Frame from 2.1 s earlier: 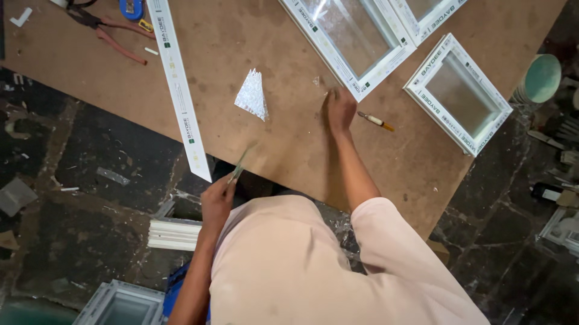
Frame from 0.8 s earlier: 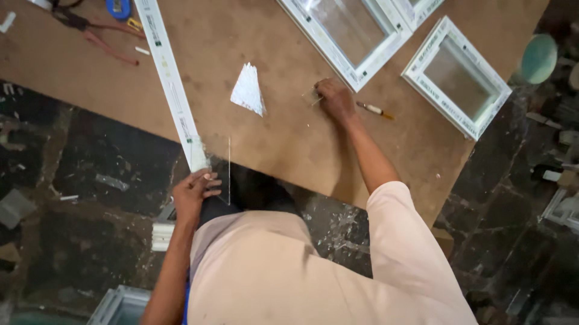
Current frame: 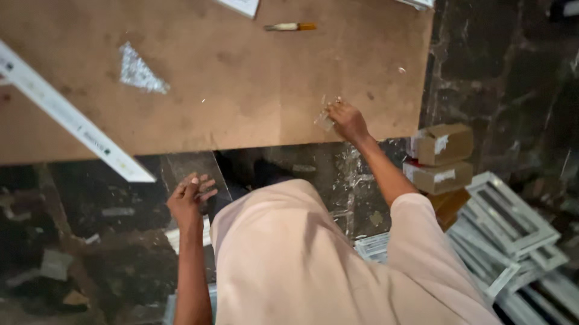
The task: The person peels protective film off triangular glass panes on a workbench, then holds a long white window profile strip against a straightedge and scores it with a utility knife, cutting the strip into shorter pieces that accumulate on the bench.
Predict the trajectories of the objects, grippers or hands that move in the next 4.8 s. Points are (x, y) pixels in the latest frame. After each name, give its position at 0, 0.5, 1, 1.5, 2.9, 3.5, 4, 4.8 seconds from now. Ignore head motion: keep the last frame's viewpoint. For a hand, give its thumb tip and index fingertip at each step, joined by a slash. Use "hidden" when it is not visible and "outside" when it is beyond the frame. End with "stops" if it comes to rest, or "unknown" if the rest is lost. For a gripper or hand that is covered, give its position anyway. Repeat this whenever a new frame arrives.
large patterned glass piece: (194, 177) (211, 149) (229, 146) (227, 150) (168, 174) (142, 167) (188, 119) (202, 97)
small clear glass piece: (326, 115) (321, 91) (346, 121) (336, 130) (318, 226) (294, 239) (287, 182) (272, 52)
left hand: (195, 178)/(196, 172) (203, 162)/(205, 155) (220, 158)/(222, 153) (216, 162)/(219, 156) (157, 181)/(163, 174) (125, 171)/(135, 164) (174, 124)/(174, 128) (211, 114)/(203, 97)
right hand: (335, 118)/(327, 111) (328, 89)/(323, 82) (348, 123)/(343, 118) (340, 131)/(342, 124) (323, 226)/(324, 224) (300, 235)/(301, 236) (320, 243)/(316, 242) (275, 35)/(279, 21)

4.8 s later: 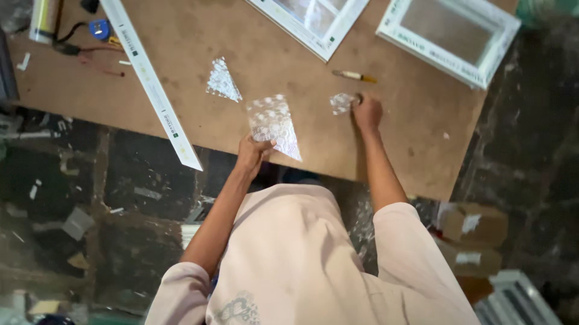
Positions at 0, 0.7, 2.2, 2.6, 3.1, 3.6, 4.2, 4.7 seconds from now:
glass cutter with amber handle: (355, 77) (339, 86) (298, 124) (296, 120) (291, 119) stops
large patterned glass piece: (273, 125) (276, 99) (288, 82) (289, 82) (293, 83) (291, 80) (294, 84) (292, 86)
small clear glass piece: (342, 104) (357, 90) stops
left hand: (276, 140)/(273, 125) (263, 95)/(272, 99) (290, 98)/(286, 96) (290, 96)/(287, 91) (292, 90)/(291, 84) (291, 88)/(288, 82) (286, 78)/(294, 87) (288, 93)/(287, 99)
right hand: (350, 91)/(356, 81) (335, 77)/(338, 78) (299, 115)/(291, 113) (294, 110)/(290, 108) (286, 104)/(280, 110) (286, 105)/(282, 102) (281, 108)/(278, 110) (283, 111)/(279, 112)

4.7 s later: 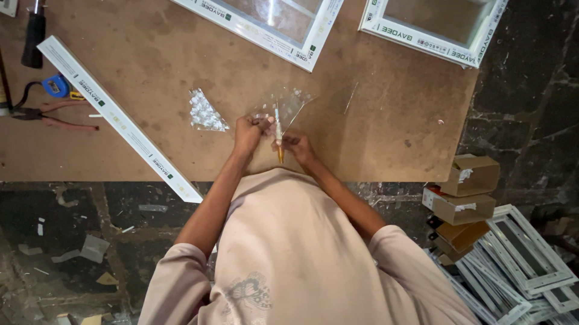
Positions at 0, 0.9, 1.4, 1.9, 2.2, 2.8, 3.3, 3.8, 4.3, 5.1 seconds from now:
glass cutter with amber handle: (280, 140) (283, 139) (285, 162) stops
large patterned glass piece: (276, 108) (258, 108) (258, 122) (255, 121) (255, 126) (258, 125) (257, 122) (255, 125) (257, 122) (264, 114)
triangular patterned glass pane: hidden (295, 104) (294, 106) (299, 104) (296, 104) (291, 108) (292, 105) (286, 105) (293, 112) (270, 111)
left hand: (273, 117)/(273, 122) (267, 117)/(264, 122) (256, 124)/(262, 118) (260, 123)/(261, 109) (259, 121)/(265, 116) (254, 106)/(264, 107) (256, 123)/(259, 111) (248, 125)/(256, 114) (255, 117)/(260, 109) (231, 96)/(265, 96)
right hand: (272, 138)/(268, 138) (274, 141)/(272, 134) (290, 115)/(310, 87) (288, 108)/(314, 93) (286, 108)/(309, 96) (271, 120)/(269, 120) (287, 108)/(301, 92) (286, 108)/(286, 87) (303, 112)/(302, 109) (281, 125)/(284, 123)

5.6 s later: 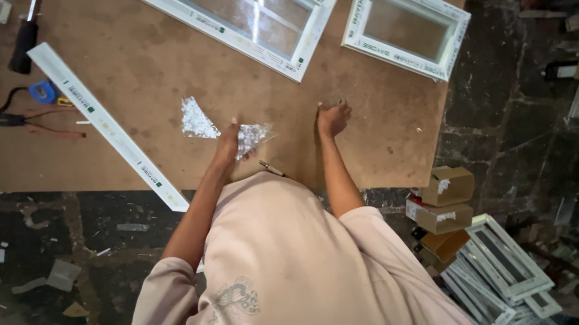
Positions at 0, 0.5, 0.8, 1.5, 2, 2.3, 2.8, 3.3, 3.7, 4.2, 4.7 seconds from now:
stack of triangular patterned glass panes: (197, 122) (197, 122) (189, 114) (180, 111) (175, 121) (183, 126) (197, 142) (227, 137) (245, 140) (239, 131) (235, 130)
large patterned glass piece: (251, 139) (210, 162) (181, 179) (145, 187) (139, 176) (153, 166) (183, 147) (216, 143) (243, 143) hidden hidden
left hand: (235, 117)/(253, 133) (209, 155)/(213, 154) (177, 175)/(180, 168) (139, 189)/(144, 180) (133, 174)/(137, 163) (134, 157)/(150, 146) (159, 145)/(175, 126) (213, 136)/(212, 120) (231, 127)/(247, 126) (244, 134)/(247, 120) (242, 135)/(240, 115)
right hand: (316, 96)/(347, 92) (255, 115)/(266, 104) (178, 118)/(203, 98) (168, 122)/(192, 100) (175, 125)/(172, 111) (163, 127)/(165, 117) (189, 133)/(188, 124) (218, 132)/(217, 123) (236, 137)/(244, 126) (234, 133)/(234, 122) (236, 134)/(245, 105)

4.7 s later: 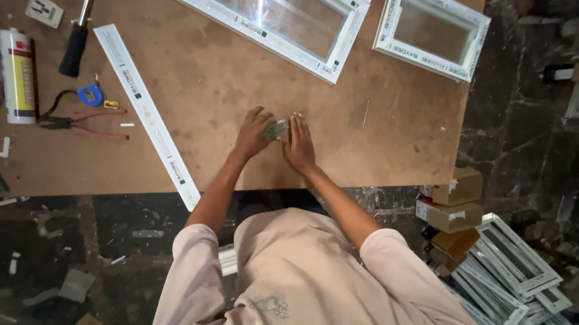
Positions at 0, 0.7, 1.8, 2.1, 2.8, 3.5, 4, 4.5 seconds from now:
stack of triangular patterned glass panes: (276, 130) (269, 130) (270, 180) (283, 156) (285, 142) (281, 138) (281, 135) (296, 142)
left hand: (282, 135)/(281, 115) (278, 132)/(274, 102) (278, 180)/(277, 177) (273, 160)/(277, 144) (280, 146)/(279, 126) (277, 141)/(277, 128) (277, 141)/(278, 133) (279, 144)/(290, 138)
right hand: (278, 134)/(290, 105) (278, 132)/(273, 105) (281, 182)/(279, 177) (298, 158)/(293, 143) (292, 139)/(287, 125) (295, 139)/(289, 127) (288, 140)/(286, 130) (302, 142)/(303, 144)

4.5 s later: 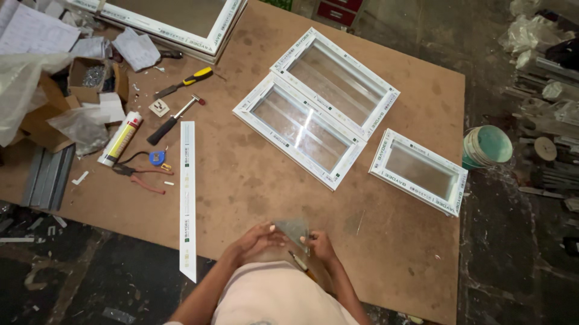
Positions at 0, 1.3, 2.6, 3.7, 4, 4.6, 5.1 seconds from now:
stack of triangular patterned glass panes: (292, 232) (278, 225) (279, 224) (302, 215) (302, 217) (295, 216) (296, 216)
left hand: (276, 226)/(286, 225) (280, 220)/(283, 206) (282, 222)/(284, 208) (301, 215)/(306, 198) (302, 216)/(304, 199) stops
right hand: (298, 236)/(299, 239) (285, 234)/(284, 235) (285, 233)/(285, 235) (315, 204)/(322, 190) (320, 209)/(319, 203) (324, 207)/(326, 198) (339, 206)/(338, 205)

